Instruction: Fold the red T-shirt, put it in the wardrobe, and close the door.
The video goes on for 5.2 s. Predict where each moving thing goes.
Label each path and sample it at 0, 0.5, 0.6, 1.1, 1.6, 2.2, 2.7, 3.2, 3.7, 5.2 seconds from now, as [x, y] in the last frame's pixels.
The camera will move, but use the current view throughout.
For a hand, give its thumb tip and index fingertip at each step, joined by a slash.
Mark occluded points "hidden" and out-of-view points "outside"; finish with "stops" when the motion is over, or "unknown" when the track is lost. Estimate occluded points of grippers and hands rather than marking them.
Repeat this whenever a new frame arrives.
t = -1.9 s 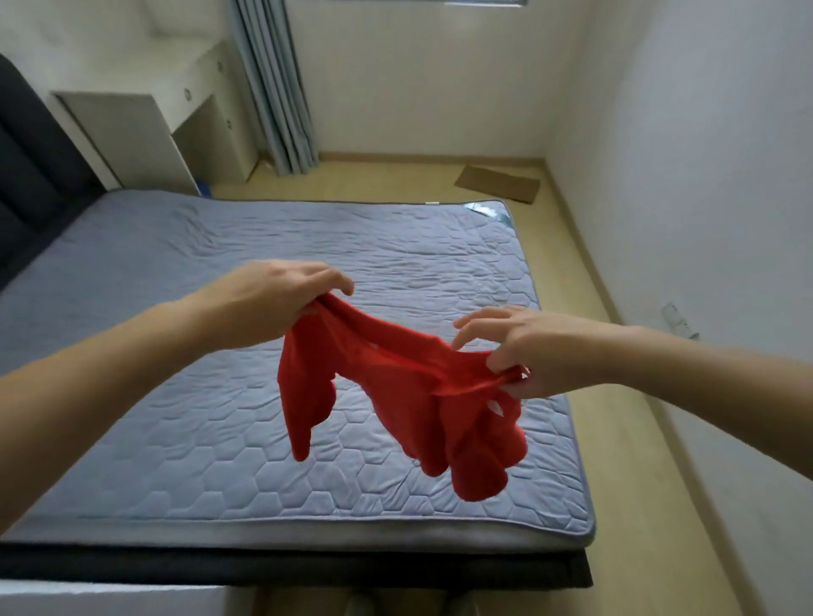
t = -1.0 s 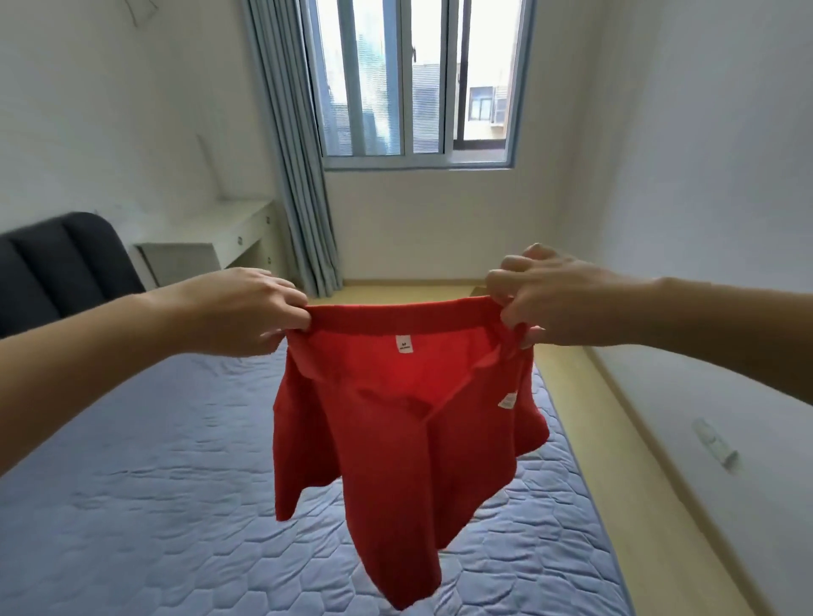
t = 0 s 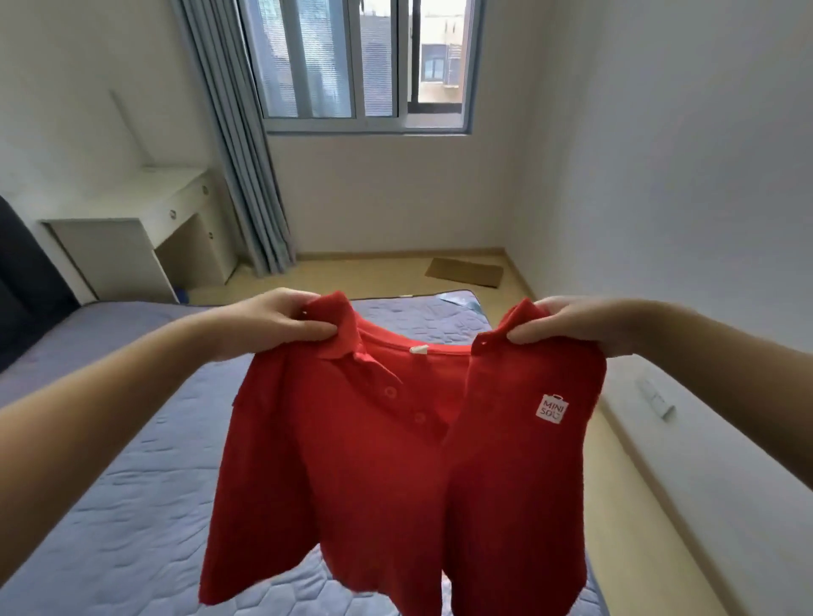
red polo T-shirt: [413, 464] [417, 481] [417, 481] [411, 508] [417, 532] [419, 570] [406, 572] [405, 567] [415, 587] [417, 561]
left hand: [337, 332]/[348, 324] [393, 452]/[385, 437] [388, 523]/[383, 510] outside/[361, 597] outside outside [322, 523]/[321, 523] [304, 514]/[287, 509] [424, 481]/[413, 462] [437, 483]/[434, 463]
right hand: [506, 347]/[498, 347] [457, 444]/[459, 421] [464, 517]/[462, 499] outside/[435, 605] outside outside/[460, 612] [396, 561]/[394, 539] [400, 516]/[401, 496] [501, 498]/[499, 476] [516, 510]/[519, 502]

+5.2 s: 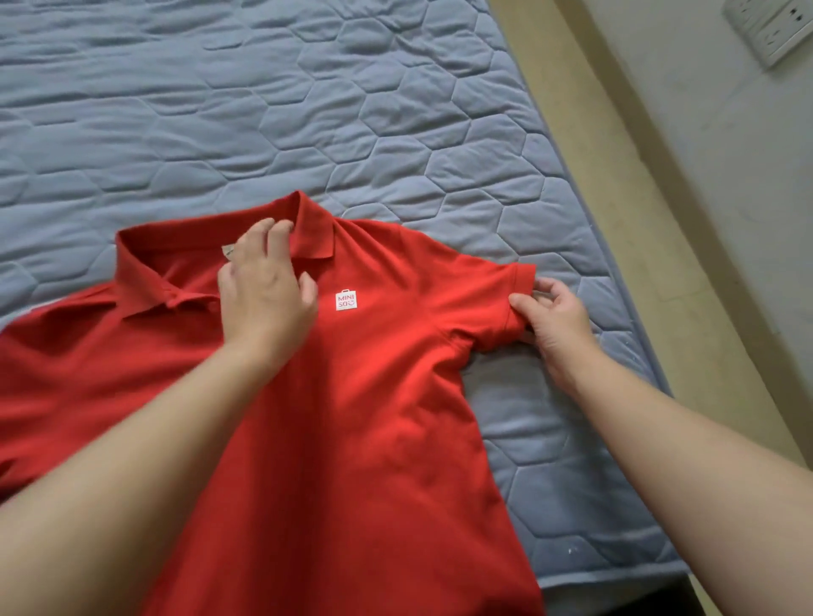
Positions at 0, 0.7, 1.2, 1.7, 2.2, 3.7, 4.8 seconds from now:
red polo T-shirt: [292, 432] [249, 498] [262, 504] [269, 469] [273, 453] [286, 528] [244, 437]
left hand: [304, 275]/[286, 225] outside [86, 457]/[74, 418] [129, 304]/[155, 261] [124, 307]/[104, 275] outside outside
right hand: [508, 299]/[516, 283] [346, 390]/[348, 349] [351, 391]/[363, 346] [351, 258]/[313, 226] [374, 244]/[368, 216] outside [457, 491]/[489, 467]

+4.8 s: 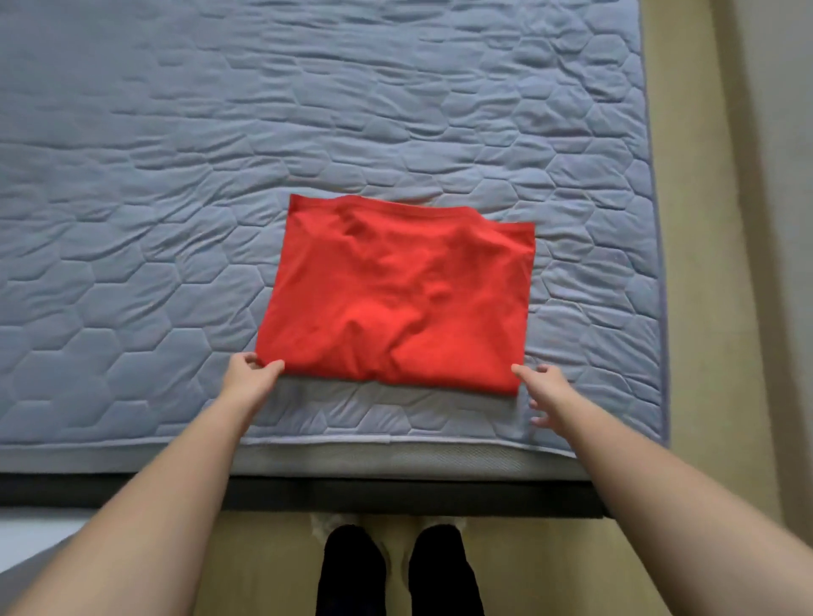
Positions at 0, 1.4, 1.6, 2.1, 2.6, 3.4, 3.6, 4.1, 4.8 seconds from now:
red polo T-shirt: [398, 295] [389, 373] [394, 371] [387, 354] [394, 360] [377, 354] [377, 357] [338, 154] [393, 350]
left hand: [282, 360]/[258, 359] [337, 297]/[337, 292] [346, 285]/[337, 272] [325, 271]/[312, 244] [377, 321]/[367, 283] [404, 426]/[406, 432] [402, 434]/[409, 431] [213, 207]/[240, 192] [304, 374]/[303, 381]
right hand: [509, 365]/[528, 367] [450, 303]/[450, 297] [450, 295]/[455, 274] [466, 276]/[473, 241] [413, 317]/[417, 280] [376, 283]/[395, 262] [384, 285]/[399, 280] [452, 80]/[442, 73] [471, 370]/[475, 365]

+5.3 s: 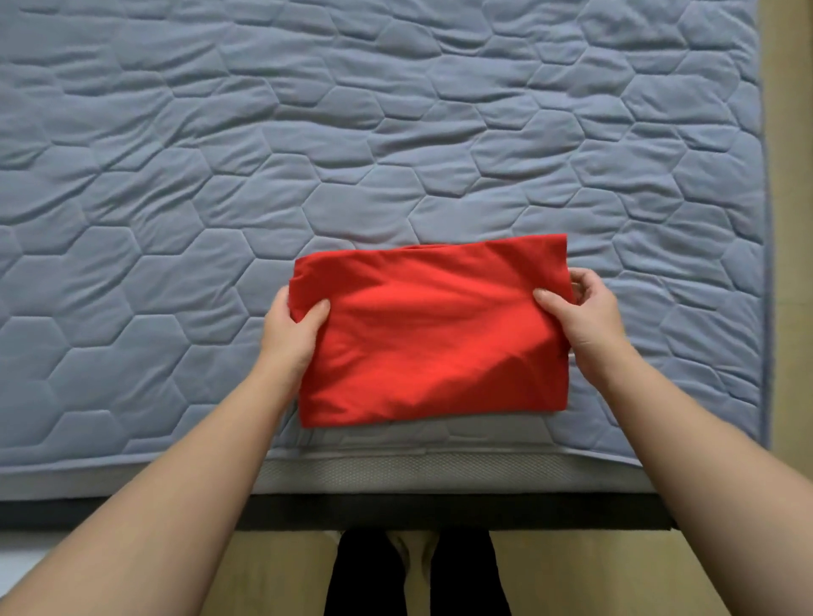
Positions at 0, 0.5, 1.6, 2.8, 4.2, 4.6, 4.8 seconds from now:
red polo T-shirt: [434, 330] [429, 330] [417, 321] [386, 318] [242, 456] hidden hidden
left hand: [326, 301]/[318, 285] [400, 321]/[390, 267] [412, 376]/[397, 363] [316, 336]/[313, 331] [31, 420]/[106, 428] unknown
right hand: [537, 294]/[552, 278] [461, 310]/[464, 257] [401, 254]/[421, 245] [441, 292]/[443, 282] [433, 339]/[404, 353] unknown

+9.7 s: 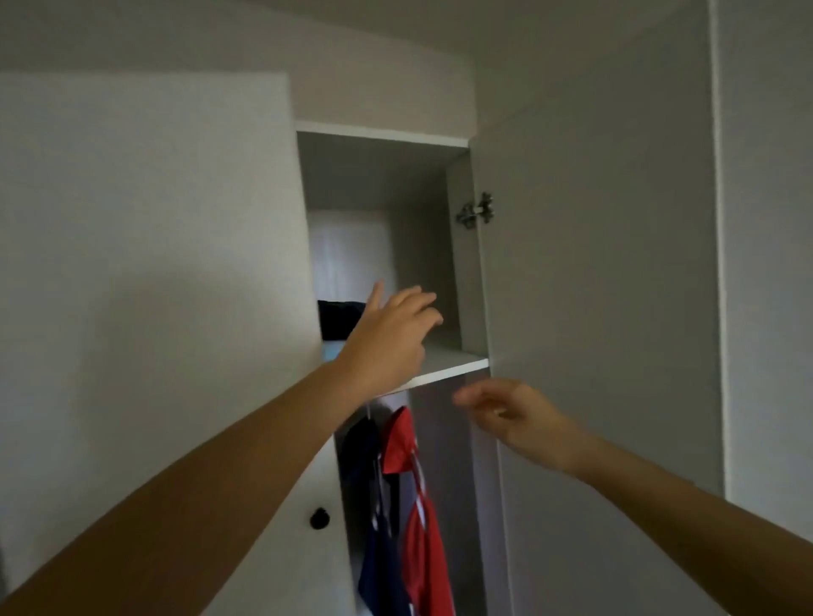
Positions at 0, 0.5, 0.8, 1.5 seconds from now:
white wardrobe door: [603, 356] [603, 356] [671, 332] [437, 384]
left hand: [415, 336]/[440, 312] [716, 305]/[747, 288] [698, 325]/[692, 313] [367, 377]/[373, 352]
right hand: [483, 413]/[460, 403] [761, 388]/[741, 358] [693, 411]/[659, 397] [409, 515]/[396, 506]

